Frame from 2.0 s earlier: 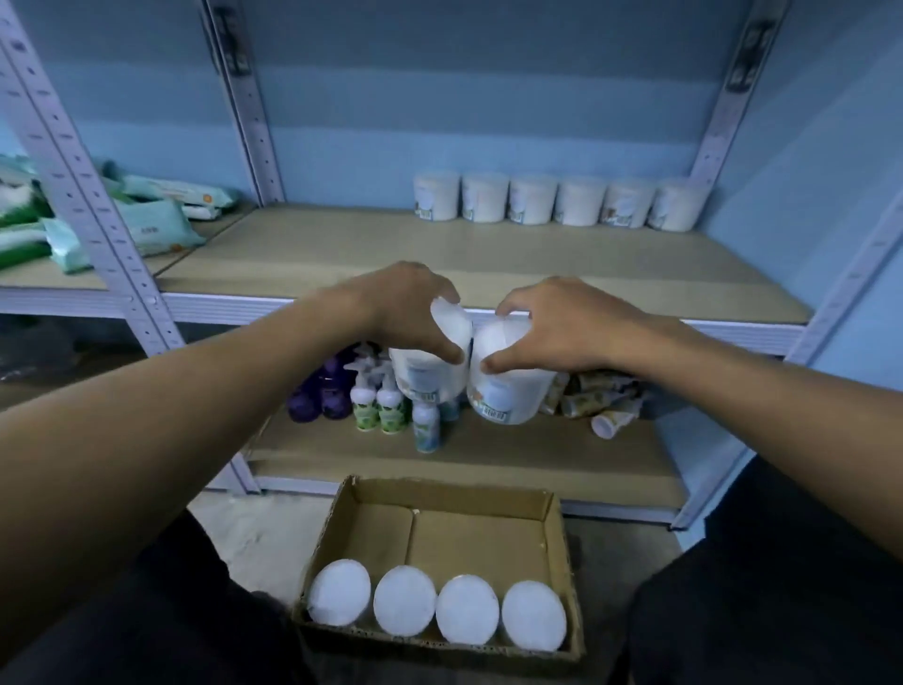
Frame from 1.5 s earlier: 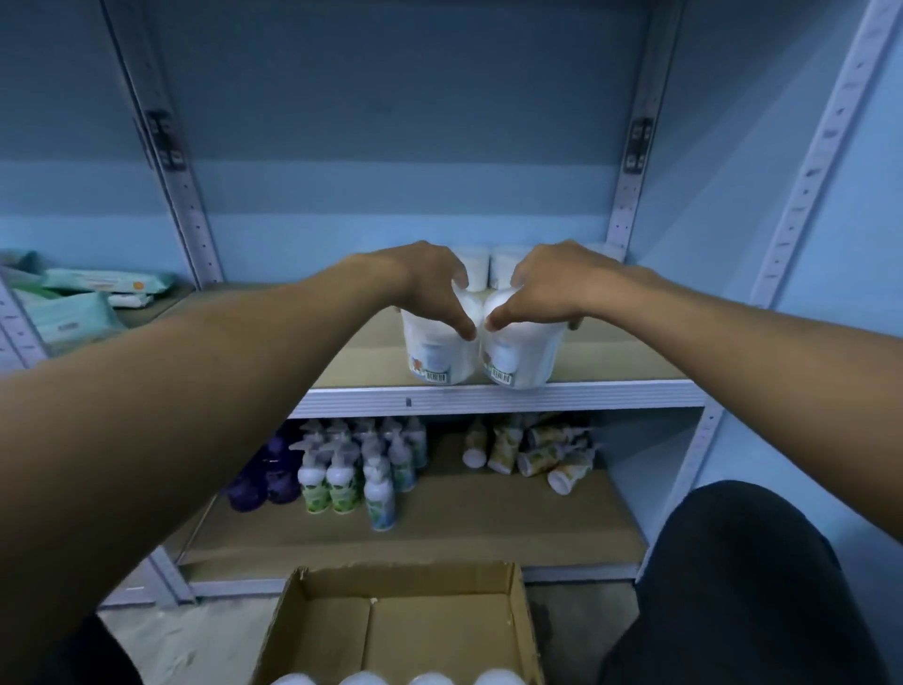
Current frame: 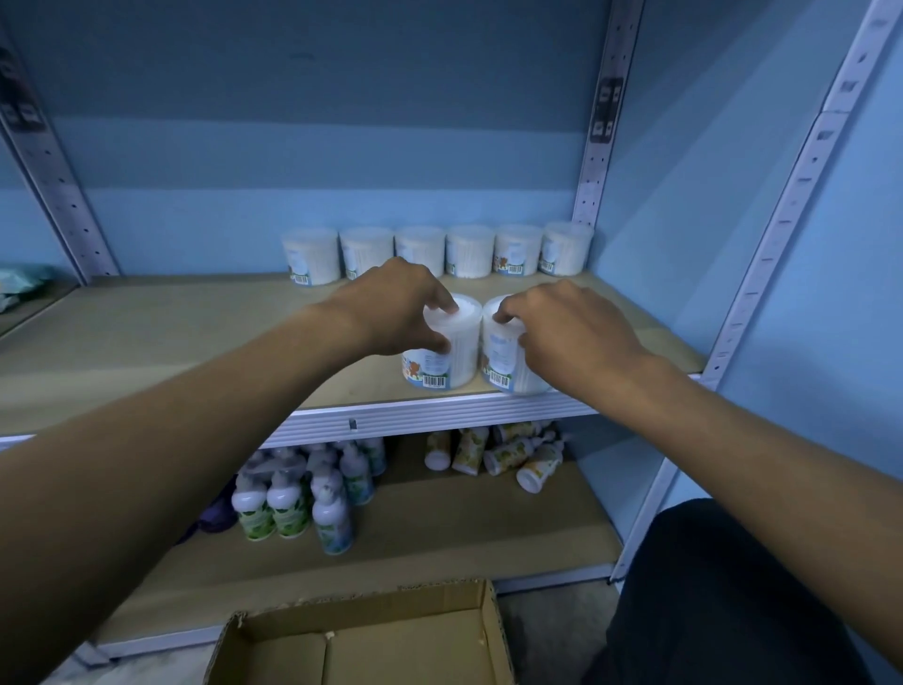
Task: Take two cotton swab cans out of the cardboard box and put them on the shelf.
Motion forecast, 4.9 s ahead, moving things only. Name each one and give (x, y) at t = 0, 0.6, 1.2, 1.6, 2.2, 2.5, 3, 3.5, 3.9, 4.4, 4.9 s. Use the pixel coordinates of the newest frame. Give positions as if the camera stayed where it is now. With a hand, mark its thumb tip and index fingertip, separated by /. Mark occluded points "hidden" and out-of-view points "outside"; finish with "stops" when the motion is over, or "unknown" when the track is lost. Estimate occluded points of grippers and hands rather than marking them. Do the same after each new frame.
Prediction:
white cotton swab can: (440, 346) (519, 312) (544, 286) (546, 278) (545, 272) (545, 270) (545, 260) stops
white cotton swab can: (514, 347) (587, 317) (603, 285) (602, 277) (597, 270) (596, 269) (600, 262) stops
left hand: (449, 344)/(452, 303) (535, 312)/(531, 279) (564, 283)/(557, 254) (567, 275)/(557, 248) (566, 268)/(556, 243) (563, 269)/(553, 242) (551, 285)/(542, 252) (516, 373)/(514, 330) (466, 547)/(459, 502) outside/(423, 651) outside
right hand: (536, 327)/(499, 305) (596, 301)/(565, 282) (618, 268)/(585, 261) (616, 257)/(588, 254) (609, 254)/(583, 249) (604, 253)/(578, 247) (577, 284)/(573, 252) (538, 365)/(531, 317) (503, 522)/(492, 477) outside/(459, 643) outside

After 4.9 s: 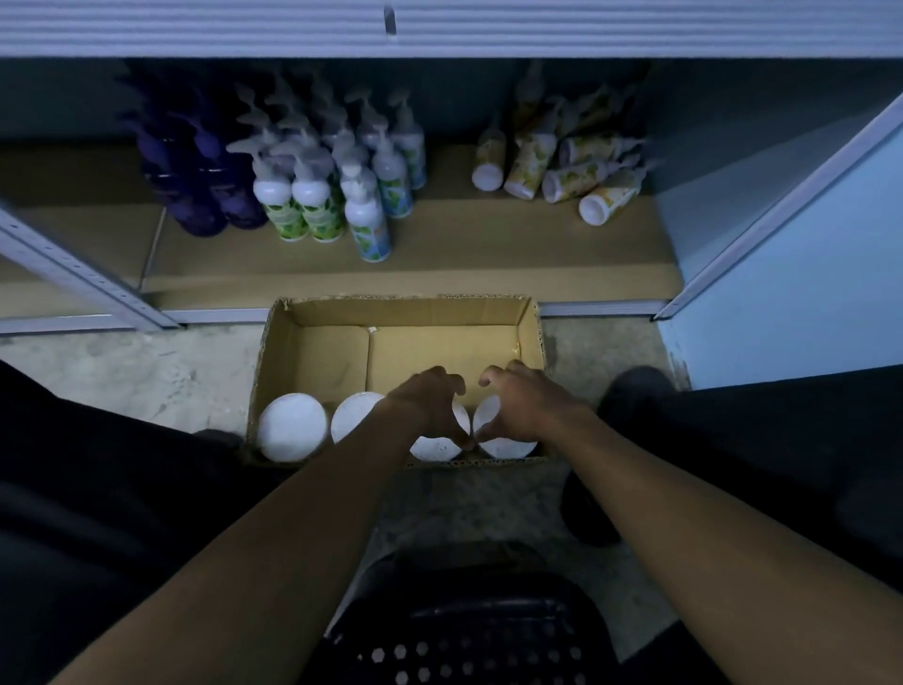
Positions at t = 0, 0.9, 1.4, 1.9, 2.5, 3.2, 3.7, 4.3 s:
white cotton swab can: (439, 431) (439, 429) (432, 393) (435, 243) outside outside outside outside
white cotton swab can: (504, 428) (501, 427) (510, 369) (578, 238) outside outside outside outside
left hand: (471, 445)/(464, 388) (465, 443)/(453, 402) (464, 394)/(460, 347) (490, 261)/(492, 171) outside outside outside outside
right hand: (474, 438)/(483, 379) (477, 447)/(486, 402) (481, 393)/(492, 329) (547, 246)/(554, 149) outside outside outside outside

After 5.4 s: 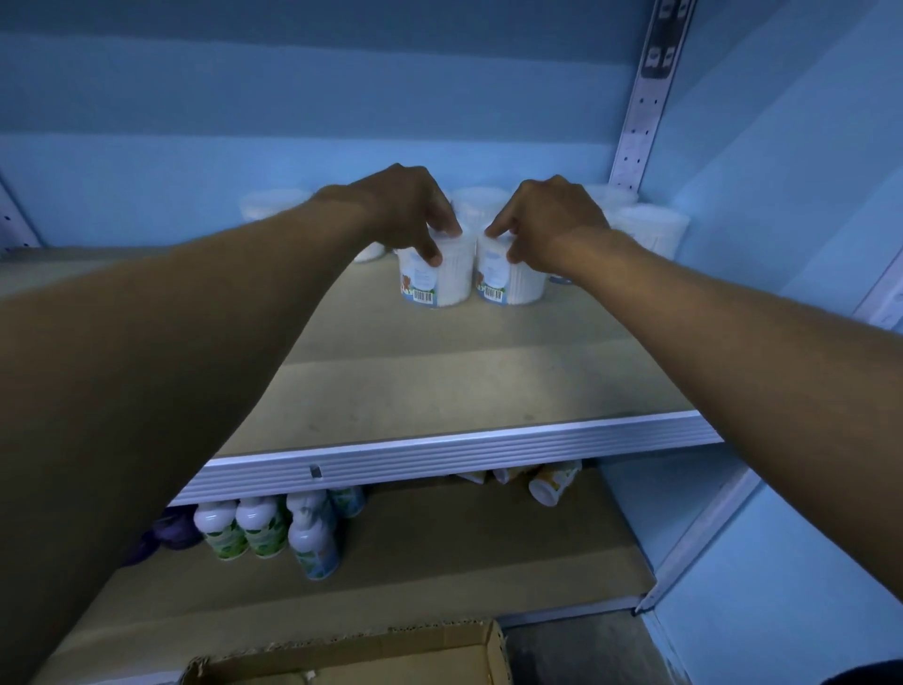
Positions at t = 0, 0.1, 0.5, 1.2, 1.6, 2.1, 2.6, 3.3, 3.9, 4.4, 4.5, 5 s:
white cotton swab can: (511, 266) (510, 263) (506, 253) (508, 241) stops
left hand: (436, 262)/(451, 231) (439, 258)/(452, 228) (439, 248)/(451, 219) (451, 271)/(452, 222) (371, 440)/(390, 353) outside/(255, 613) outside outside outside outside outside outside
right hand: (517, 247)/(488, 225) (515, 242)/(487, 224) (513, 234)/(487, 216) (493, 268)/(485, 221) (417, 412)/(413, 335) (274, 674)/(280, 577) outside outside outside outside outside outside

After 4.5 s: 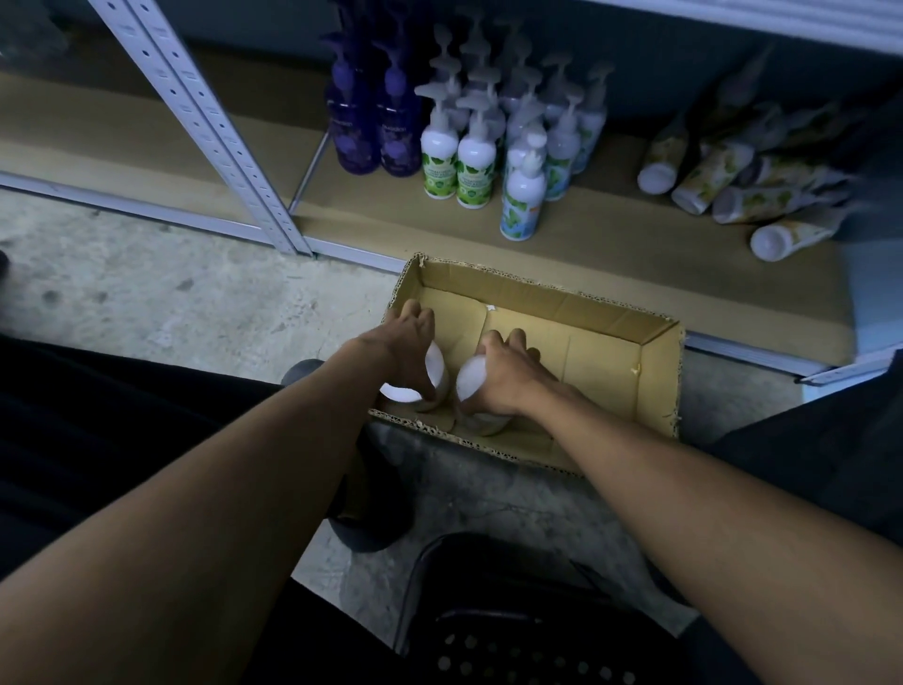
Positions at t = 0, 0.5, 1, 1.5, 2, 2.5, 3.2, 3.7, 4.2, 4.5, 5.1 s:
white cotton swab can: (415, 379) (443, 329) (483, 189) outside outside outside outside outside outside outside outside
white cotton swab can: (483, 391) (528, 342) (638, 207) outside outside outside outside outside outside outside outside
left hand: (437, 391)/(421, 329) (478, 331)/(467, 267) (588, 206)/(512, 113) outside outside outside outside outside outside outside outside
right hand: (457, 411)/(483, 352) (500, 351)/(526, 284) (587, 186)/(623, 119) outside outside outside outside outside outside outside outside

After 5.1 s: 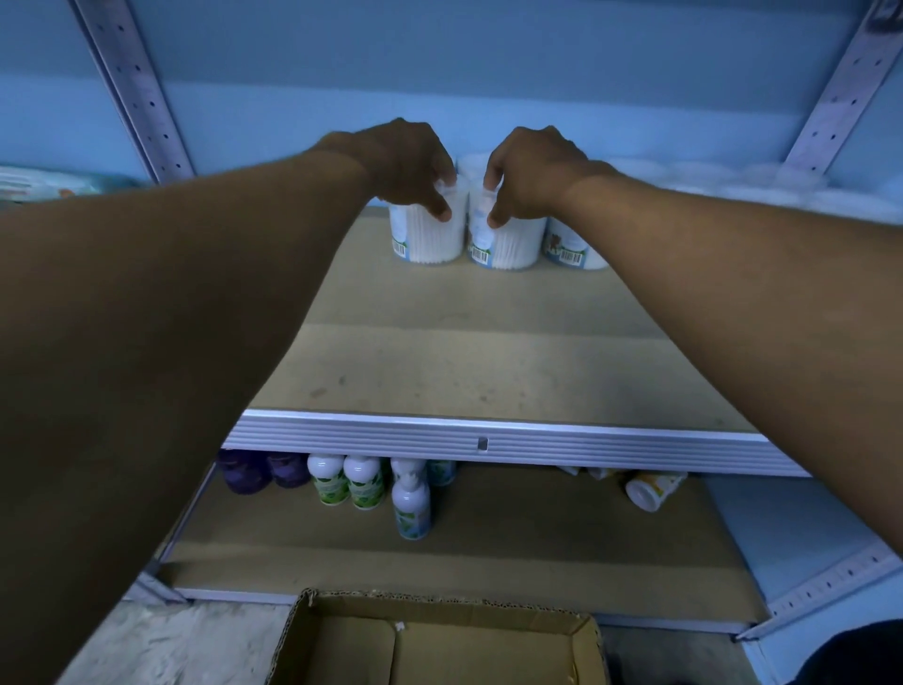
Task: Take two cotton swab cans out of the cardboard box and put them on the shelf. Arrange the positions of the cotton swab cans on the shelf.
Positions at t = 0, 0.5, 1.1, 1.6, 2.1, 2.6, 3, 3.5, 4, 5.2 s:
white cotton swab can: (759, 199) (759, 199) (759, 199) (759, 199) (759, 199) (759, 199) (750, 235) (763, 245) (797, 279) (870, 342)
white cotton swab can: (854, 209) (854, 209) (854, 209) (854, 209) (854, 209) (854, 209) (850, 240) (875, 250) outside outside
white cotton swab can: (427, 223) (429, 221) (454, 194) stops
white cotton swab can: (505, 229) (506, 224) (531, 193) stops
left hand: (451, 214)/(449, 181) (453, 209)/(453, 169) (635, 215)/(647, 169) (830, 269)/(827, 212) (844, 279)/(835, 226) (801, 250)/(803, 192) (786, 233)/(797, 186) (803, 243)/(818, 196) (850, 285)/(861, 222) outside
right hand: (485, 224)/(494, 184) (482, 222)/(494, 181) (758, 219)/(741, 157) outside outside/(892, 219) (832, 245)/(833, 186) (818, 238)/(816, 186) (850, 246)/(838, 193) (899, 285)/(882, 223) outside

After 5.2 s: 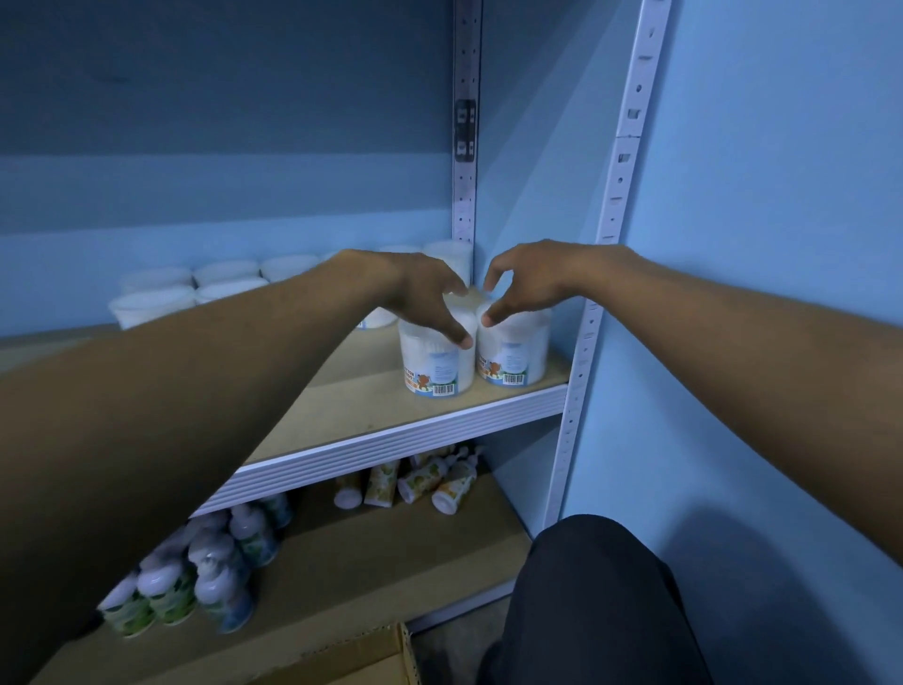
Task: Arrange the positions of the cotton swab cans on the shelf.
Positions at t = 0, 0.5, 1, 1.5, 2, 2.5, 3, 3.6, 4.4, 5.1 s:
left hand: (474, 337)/(464, 285) (467, 349)/(459, 313) (486, 334)/(454, 290) (474, 338)/(448, 318) (491, 337)/(446, 303) (484, 345)/(453, 318) (492, 334)/(448, 311) (479, 341)/(450, 329) (469, 323)/(437, 313) (335, 306)/(331, 272)
right hand: (479, 319)/(487, 287) (487, 335)/(493, 307) (489, 328)/(483, 300) (502, 337)/(493, 311) (505, 336)/(486, 310) (498, 335)/(484, 309) (485, 328)/(481, 302) (497, 332)/(481, 309) (487, 323)/(478, 303) (380, 289)/(385, 268)

